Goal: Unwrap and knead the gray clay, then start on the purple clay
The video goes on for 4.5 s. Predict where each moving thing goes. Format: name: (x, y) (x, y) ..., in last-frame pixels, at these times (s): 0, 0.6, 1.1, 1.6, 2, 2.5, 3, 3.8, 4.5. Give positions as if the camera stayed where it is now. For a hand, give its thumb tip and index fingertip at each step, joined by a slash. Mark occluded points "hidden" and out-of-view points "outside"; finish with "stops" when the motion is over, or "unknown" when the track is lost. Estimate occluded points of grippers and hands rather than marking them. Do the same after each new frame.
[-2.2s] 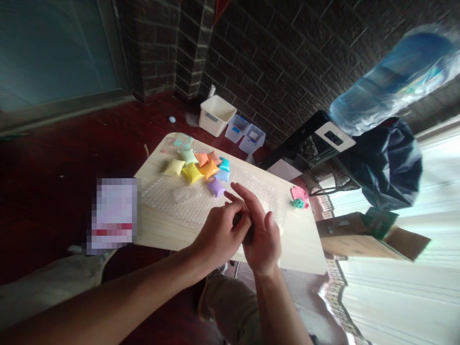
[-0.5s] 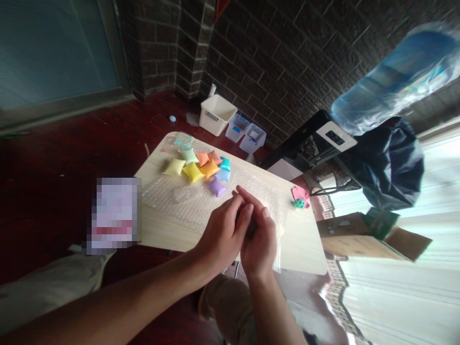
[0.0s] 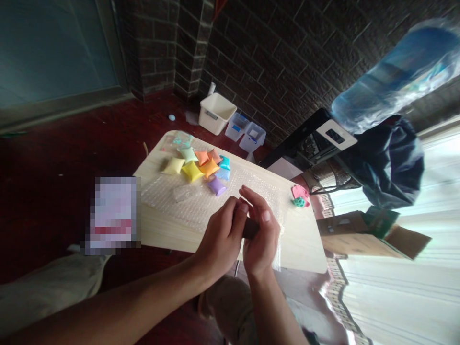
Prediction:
gray clay lump: (249, 228) (234, 210) (224, 199) (222, 197) (215, 196) (215, 196) (215, 197) (211, 190) (209, 192)
left hand: (245, 207)/(246, 220) (232, 203)/(236, 205) (219, 184)/(221, 192) (217, 182)/(221, 188) (201, 169)/(215, 161) (218, 179)/(235, 174) (215, 168)/(231, 166) (206, 167)/(223, 172) (186, 153)/(226, 163)
right hand: (261, 212)/(242, 194) (234, 195)/(220, 187) (243, 185)/(225, 171) (240, 183)/(222, 171) (217, 177)/(220, 172) (224, 177)/(219, 170) (218, 178)/(213, 196) (220, 179)/(211, 189) (212, 192)/(209, 185)

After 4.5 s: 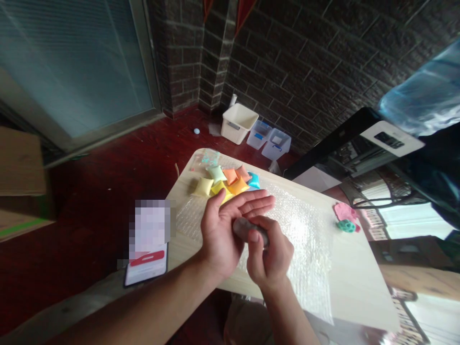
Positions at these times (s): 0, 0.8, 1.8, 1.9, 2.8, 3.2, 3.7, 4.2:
gray clay lump: (249, 232) hidden hidden hidden hidden (261, 222) (266, 215) (272, 224)
left hand: (223, 186)/(268, 196) (270, 220)/(289, 217) (251, 196)/(259, 216) (248, 194)/(256, 211) (245, 201)/(260, 188) (241, 192)/(247, 196) (264, 213)/(262, 208) (269, 227)/(267, 214)
right hand: (252, 231)/(248, 221) (256, 215)/(245, 227) (248, 223)/(240, 221) (251, 220)/(242, 219) (250, 213)/(232, 223) (266, 207)/(260, 225) (271, 223)/(273, 208) (272, 233)/(278, 219)

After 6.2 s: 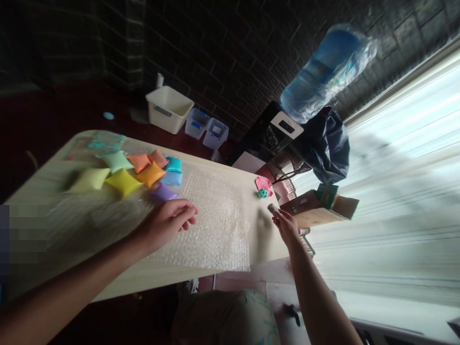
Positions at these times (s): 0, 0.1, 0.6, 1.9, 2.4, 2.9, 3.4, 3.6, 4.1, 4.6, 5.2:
purple clay packet: (165, 194) (165, 194) (165, 194) (165, 194) (165, 194) (165, 194) (157, 195) (156, 195) (139, 225) (138, 219) (134, 214)
left hand: (197, 210)/(197, 218) (214, 208)/(212, 216) (269, 209)/(270, 202) (218, 26)/(216, 6) (193, 168)/(192, 190) (153, 205)/(150, 218) (133, 213)/(145, 200) (134, 212)/(149, 196) (158, 240)/(153, 221) (155, 230)/(148, 219) (149, 226)/(151, 210)

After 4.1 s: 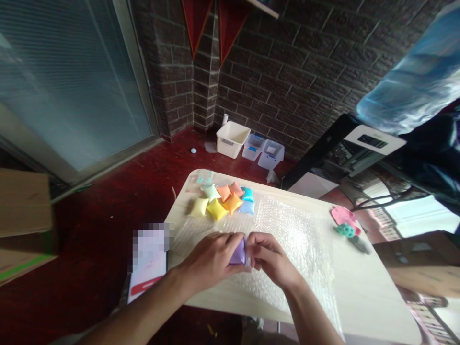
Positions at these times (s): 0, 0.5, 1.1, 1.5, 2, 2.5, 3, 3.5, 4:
purple clay packet: (237, 252) (238, 248) (234, 243) (236, 248) (236, 247) (238, 253) stops
left hand: (249, 269)/(244, 249) (251, 261)/(242, 248) (245, 256)/(244, 241) (252, 263)/(241, 248) (249, 258)/(239, 248) (250, 262)/(241, 254) (253, 263)/(243, 248) (251, 265)/(246, 244) (252, 268)/(246, 247)
right hand: (247, 247)/(253, 258) (246, 238)/(248, 254) (239, 246)/(242, 259) (242, 244)/(244, 261) (244, 241)/(243, 258) (244, 229)/(245, 254) (249, 230)/(252, 255) (247, 247)/(251, 255) (249, 249)/(254, 258)

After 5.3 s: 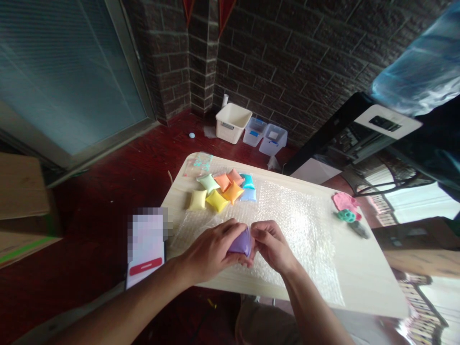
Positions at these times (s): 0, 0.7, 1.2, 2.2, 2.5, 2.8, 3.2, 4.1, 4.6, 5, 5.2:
left hand: (255, 262)/(249, 238) (248, 258)/(243, 237) (254, 264)/(243, 237) (249, 261)/(243, 236) (249, 263)/(244, 237) (248, 261)/(243, 236) (247, 257)/(243, 234) (245, 251)/(241, 232) stops
right hand: (248, 231)/(251, 248) (243, 236)/(249, 246) (247, 230)/(250, 245) (247, 232)/(248, 242) (248, 230)/(249, 242) (242, 235)/(247, 242) (240, 235)/(245, 242) (242, 232)/(245, 241) (242, 235)/(242, 243) (238, 239)/(242, 242) (240, 241)/(243, 243)

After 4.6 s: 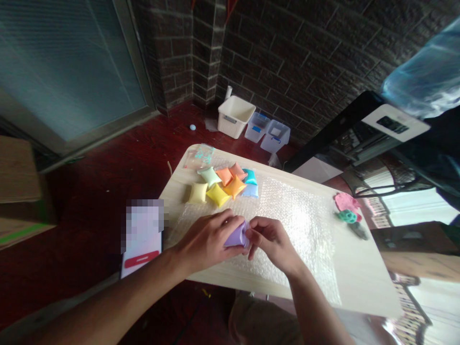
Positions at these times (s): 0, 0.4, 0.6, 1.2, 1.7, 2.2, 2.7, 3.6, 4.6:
purple clay packet: (236, 235) (237, 235) (237, 236) (238, 240) (239, 240) (236, 237) (237, 243) (240, 213) (231, 221)
left hand: (245, 247)/(243, 226) (245, 246)/(242, 226) (245, 246)/(243, 227) (253, 260)/(247, 230) (255, 261)/(248, 229) (246, 248)/(242, 227) (251, 271)/(247, 236) (238, 229)/(235, 236) (235, 233)/(233, 241)
right hand: (245, 231)/(244, 240) (240, 236)/(244, 239) (242, 238)/(245, 240) (251, 236)/(247, 240) (252, 231)/(248, 240) (245, 230)/(244, 242) (245, 249)/(250, 256) (242, 233)/(244, 244) (243, 234)/(245, 242)

